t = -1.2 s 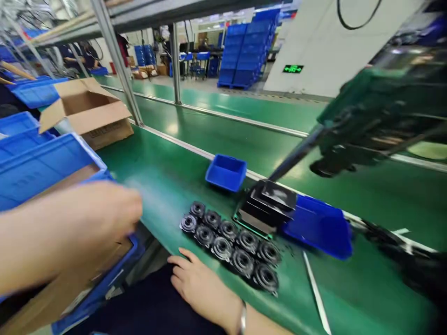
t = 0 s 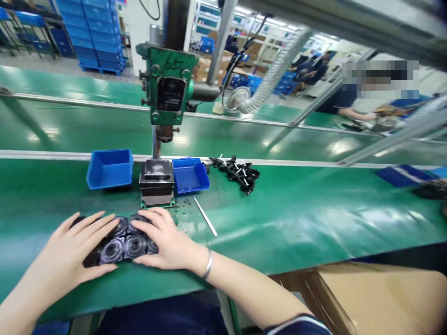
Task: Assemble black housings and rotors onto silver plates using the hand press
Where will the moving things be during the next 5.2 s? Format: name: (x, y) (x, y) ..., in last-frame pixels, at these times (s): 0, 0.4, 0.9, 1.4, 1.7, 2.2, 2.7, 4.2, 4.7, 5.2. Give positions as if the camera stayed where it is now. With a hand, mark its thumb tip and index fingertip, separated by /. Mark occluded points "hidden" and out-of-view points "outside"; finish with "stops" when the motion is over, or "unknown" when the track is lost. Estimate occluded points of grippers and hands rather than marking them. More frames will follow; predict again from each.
dark blue plastic parts tray: (190, 176) (190, 176) (190, 176) (188, 181) (189, 181) (206, 181) (181, 196) hidden outside hidden
left hand: (114, 263)/(119, 223) (117, 264)/(117, 221) (152, 248)/(157, 229) (57, 265)/(46, 243) outside outside outside/(7, 251) unknown
right hand: (133, 265)/(134, 223) (202, 199)/(206, 182) (241, 181)/(245, 182) (200, 178)/(204, 190) (203, 179)/(204, 191) (221, 180)/(222, 194) (202, 181)/(233, 212) unknown

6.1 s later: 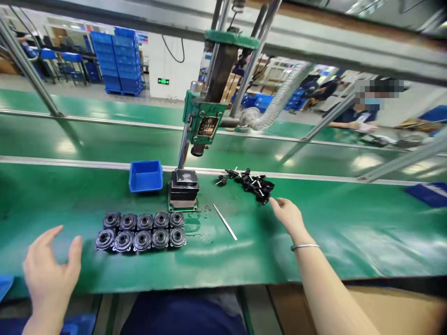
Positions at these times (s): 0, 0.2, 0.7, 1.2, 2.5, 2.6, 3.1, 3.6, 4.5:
black housing with round silver plate: (177, 237) (177, 237) (188, 249) (199, 248) (205, 250) (205, 251) (202, 251) (202, 253) (188, 170)
black rotor cover with white shaft: (263, 198) (263, 198) (264, 197) hidden (212, 222) (210, 225) (209, 235) (208, 241) (193, 162)
left hand: (82, 237)/(67, 227) (161, 250)/(151, 228) (195, 252)/(198, 236) (209, 257)/(201, 230) (214, 262)/(199, 226) (214, 262)/(198, 226) (214, 260)/(202, 229) (214, 259)/(210, 241) (197, 180)/(189, 163)

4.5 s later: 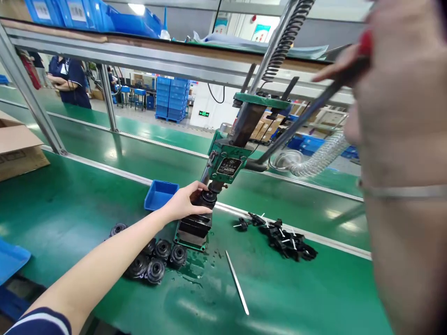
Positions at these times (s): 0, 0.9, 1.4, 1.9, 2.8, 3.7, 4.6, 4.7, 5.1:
black housing with round silver plate: (204, 201) (205, 228) (204, 312) (203, 310) (390, 332) outside stops
black housing with round silver plate: (178, 255) (178, 255) (178, 255) (178, 255) (182, 252) (212, 292) (214, 304) stops
black rotor cover with white shaft: (209, 196) (214, 234) (211, 304) (209, 301) (406, 329) outside stops
black rotor cover with white shaft: (242, 225) (242, 225) (242, 225) (242, 225) (242, 225) (253, 228) (240, 280) (236, 283) (223, 291)
left hand: (212, 214)/(207, 193) (216, 248)/(211, 222) outside/(218, 307) (214, 333)/(216, 308) (183, 262)/(189, 249) (211, 307)/(211, 271) (217, 329)/(213, 276) (218, 330)/(214, 276) (218, 330)/(213, 270)

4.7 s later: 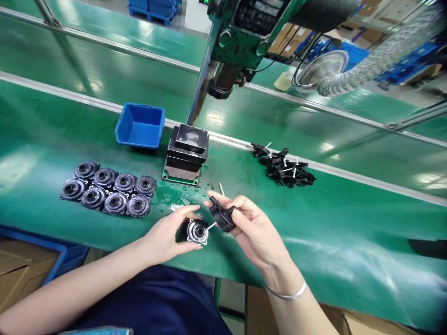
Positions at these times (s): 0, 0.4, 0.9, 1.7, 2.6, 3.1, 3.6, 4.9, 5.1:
black housing with round silver plate: (197, 232) (196, 231) (190, 231) (189, 236) (184, 124) (188, 118) (211, 194) (442, 239) (442, 239)
black rotor cover with white shaft: (222, 215) (206, 223) (201, 230) (201, 232) (191, 111) (195, 104) (236, 202) outside outside
left hand: (200, 247)/(199, 208) (200, 248)/(197, 204) (202, 248)/(203, 221) (202, 247)/(205, 231) (195, 143)/(188, 112) (196, 139)/(190, 112) (205, 187)/(214, 174) unknown
right hand: (231, 210)/(228, 212) (209, 224)/(211, 221) (200, 234)/(205, 229) (200, 235)/(205, 231) unknown

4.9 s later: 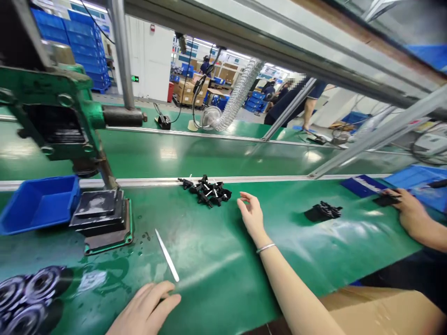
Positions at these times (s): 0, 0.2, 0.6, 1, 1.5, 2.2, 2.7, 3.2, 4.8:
black housing with round silver plate: (39, 329) (39, 329) outside (85, 329) (127, 301) (145, 298) (149, 299) (151, 302) (128, 204)
black rotor cover with white shaft: hidden (225, 207) (218, 221) (218, 220) (179, 243) (133, 292) (148, 293) (151, 294) (126, 202)
right hand: (243, 200)/(244, 195) (222, 211)/(220, 203) (220, 229)/(214, 223) (218, 231)/(210, 228) (172, 254)/(170, 248) (107, 307)/(108, 297) (119, 321)/(117, 288) (117, 323)/(116, 289) (34, 232)/(46, 147)

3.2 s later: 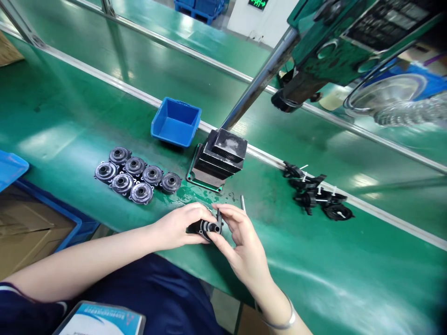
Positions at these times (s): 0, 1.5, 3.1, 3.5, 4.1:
black housing with round silver plate: (200, 228) (211, 148) outside stops
black housing with round silver plate: (170, 182) (170, 182) (170, 182) (170, 182) (211, 212)
black rotor cover with white shaft: (213, 226) (225, 144) outside hidden hidden
black rotor cover with white shaft: (339, 212) (339, 212) (339, 212) (374, 224) (272, 207)
left hand: (211, 241)/(216, 224) (249, 154)/(251, 128) unknown

